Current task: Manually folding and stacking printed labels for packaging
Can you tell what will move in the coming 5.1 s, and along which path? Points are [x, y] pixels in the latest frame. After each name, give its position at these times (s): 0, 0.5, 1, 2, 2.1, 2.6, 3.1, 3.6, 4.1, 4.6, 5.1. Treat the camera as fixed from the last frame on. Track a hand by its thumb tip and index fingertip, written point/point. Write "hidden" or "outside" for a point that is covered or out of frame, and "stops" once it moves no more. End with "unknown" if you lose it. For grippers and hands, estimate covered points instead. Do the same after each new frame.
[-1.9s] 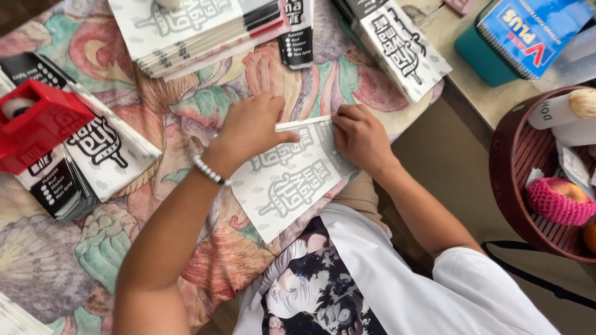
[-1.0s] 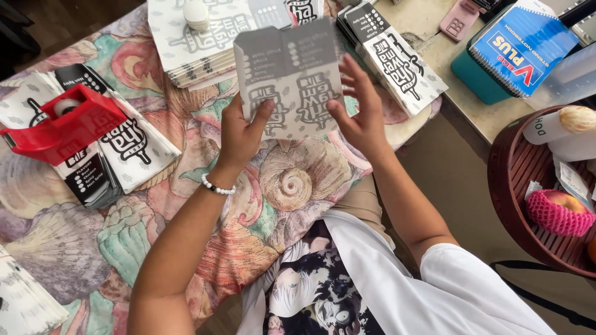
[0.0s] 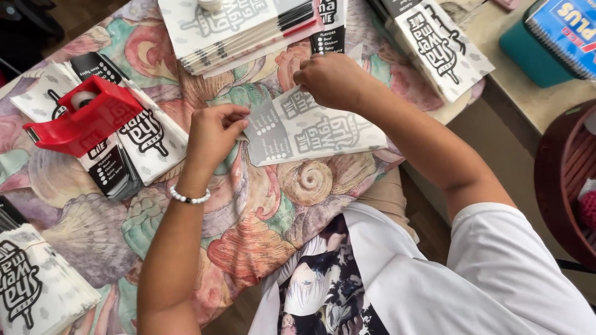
left hand: [246, 125]/[249, 111] [250, 136]/[255, 129] [265, 165]/[270, 163] [268, 170]/[274, 167] [267, 169]/[273, 167] [267, 168]/[273, 168] [266, 166]/[273, 168] [268, 166]/[271, 168] [273, 173]/[286, 163] [268, 164]/[273, 148] [269, 162]/[275, 152]
right hand: [299, 85]/[312, 93] [303, 183]/[296, 175] [306, 182]/[296, 174] [302, 156]/[298, 160] [304, 156]/[301, 157] [328, 152]/[326, 153] [340, 148]/[339, 148] [364, 145]/[363, 144] [327, 153]/[324, 152] [348, 149]/[346, 149] [365, 145]/[362, 144]

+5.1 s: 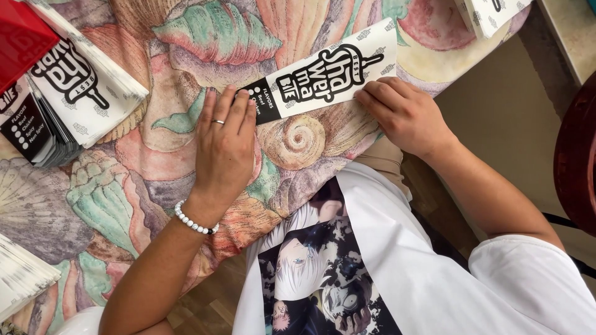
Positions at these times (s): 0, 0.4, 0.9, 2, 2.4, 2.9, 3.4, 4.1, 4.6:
left hand: [246, 121]/[254, 106] [247, 123]/[260, 101] [249, 132]/[282, 115] [236, 127]/[270, 107] [250, 126]/[272, 106] [250, 129]/[270, 110] [238, 125]/[266, 114] [241, 123]/[264, 116] [245, 125]/[280, 113]
right hand: [368, 100]/[363, 97] [369, 100]/[363, 98] [330, 113]/[325, 110] [380, 93]/[363, 91] [381, 95]/[362, 90] [378, 91]/[366, 89] [309, 90]/[293, 80] [390, 12]/[392, 45] [357, 106]/[345, 91]

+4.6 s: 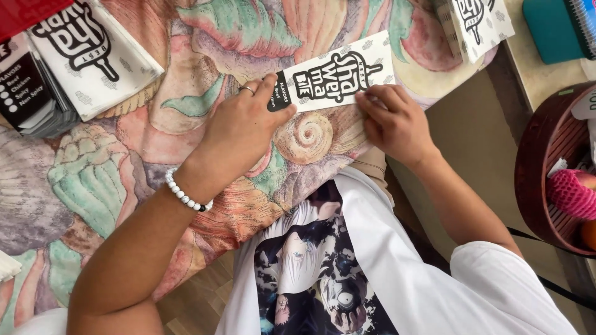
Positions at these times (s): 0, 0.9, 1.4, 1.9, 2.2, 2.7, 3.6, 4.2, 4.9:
black and white printed shawarma label: [326, 78] [323, 79] [323, 79] [328, 80] [325, 81] [319, 80] [337, 83] [305, 63] [354, 123]
left hand: [260, 115]/[294, 108] [263, 108]/[290, 108] [266, 116]/[292, 106] [268, 116]/[295, 105] [274, 120]/[303, 101] [261, 111]/[274, 88] [301, 97]/[301, 92] [236, 73]/[246, 67] [262, 102]/[259, 115]
right hand: [365, 109]/[356, 94] [381, 96]/[377, 100] [368, 89]/[345, 72] [399, 36]/[375, 41] [379, 90]/[364, 81] [386, 100]/[381, 103] [363, 108]/[372, 85] [476, 71]/[476, 60] [390, 92]/[396, 109]

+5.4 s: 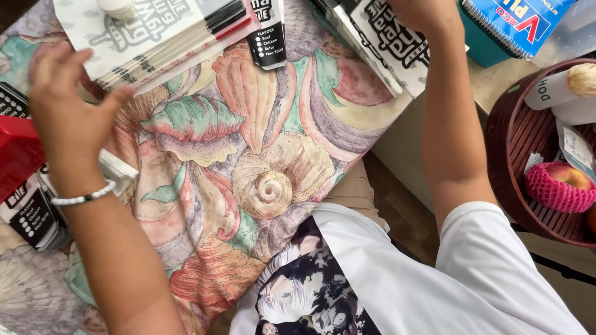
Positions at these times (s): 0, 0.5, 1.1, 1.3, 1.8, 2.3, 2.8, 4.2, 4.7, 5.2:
black and white printed shawarma label: [349, 102] [390, 28] stops
black and white printed shawarma label: [149, 20] [149, 20] [149, 20] [123, 20] [116, 25] [114, 32] [107, 37] [126, 29] hidden hidden
left hand: [128, 85]/[90, 56] [109, 76]/[101, 61] [96, 62]/[92, 61] [93, 62]/[63, 54] [102, 61]/[75, 55] [92, 60]/[65, 55] [109, 68]/[94, 65] [94, 42]/[77, 42] unknown

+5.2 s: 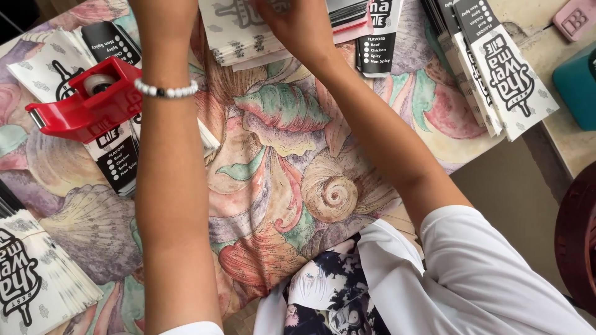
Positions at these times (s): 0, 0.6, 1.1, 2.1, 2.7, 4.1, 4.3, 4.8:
black and white printed shawarma label: hidden [314, 68] [292, 93] [321, 101] [316, 107] [320, 111] [322, 100] [329, 107]
right hand: [262, 1]/outside [383, 31]/[374, 28] [366, 74]/[364, 53] [395, 96]/[394, 74] [394, 102]/[396, 78] [388, 100]/[391, 86] [389, 103]/[394, 90] [398, 113]/[409, 83]

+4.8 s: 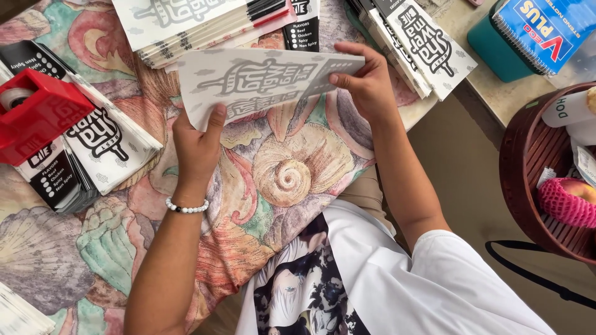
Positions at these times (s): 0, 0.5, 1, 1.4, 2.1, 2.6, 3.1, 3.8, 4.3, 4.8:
black and white printed shawarma label: [263, 82] [268, 83] [260, 83] [267, 89] [297, 150] [293, 155] [292, 154] [288, 153] stops
left hand: [221, 107]/[219, 92] [227, 107]/[226, 95] [228, 107]/[229, 97] [239, 131]/[241, 106] [249, 104]/[249, 99] [243, 110]/[245, 106] [236, 112]/[237, 105] [246, 114]/[252, 112] [243, 114]/[249, 111] [237, 107]/[238, 100]
right hand: [331, 81]/[334, 51] [347, 62]/[363, 26] [284, 53]/[285, 37] [293, 45]/[294, 46] [281, 100]/[278, 102] [285, 107]/[279, 108] [289, 107]/[278, 105] [286, 106]/[277, 100] [272, 105]/[270, 99] [273, 103]/[272, 105]

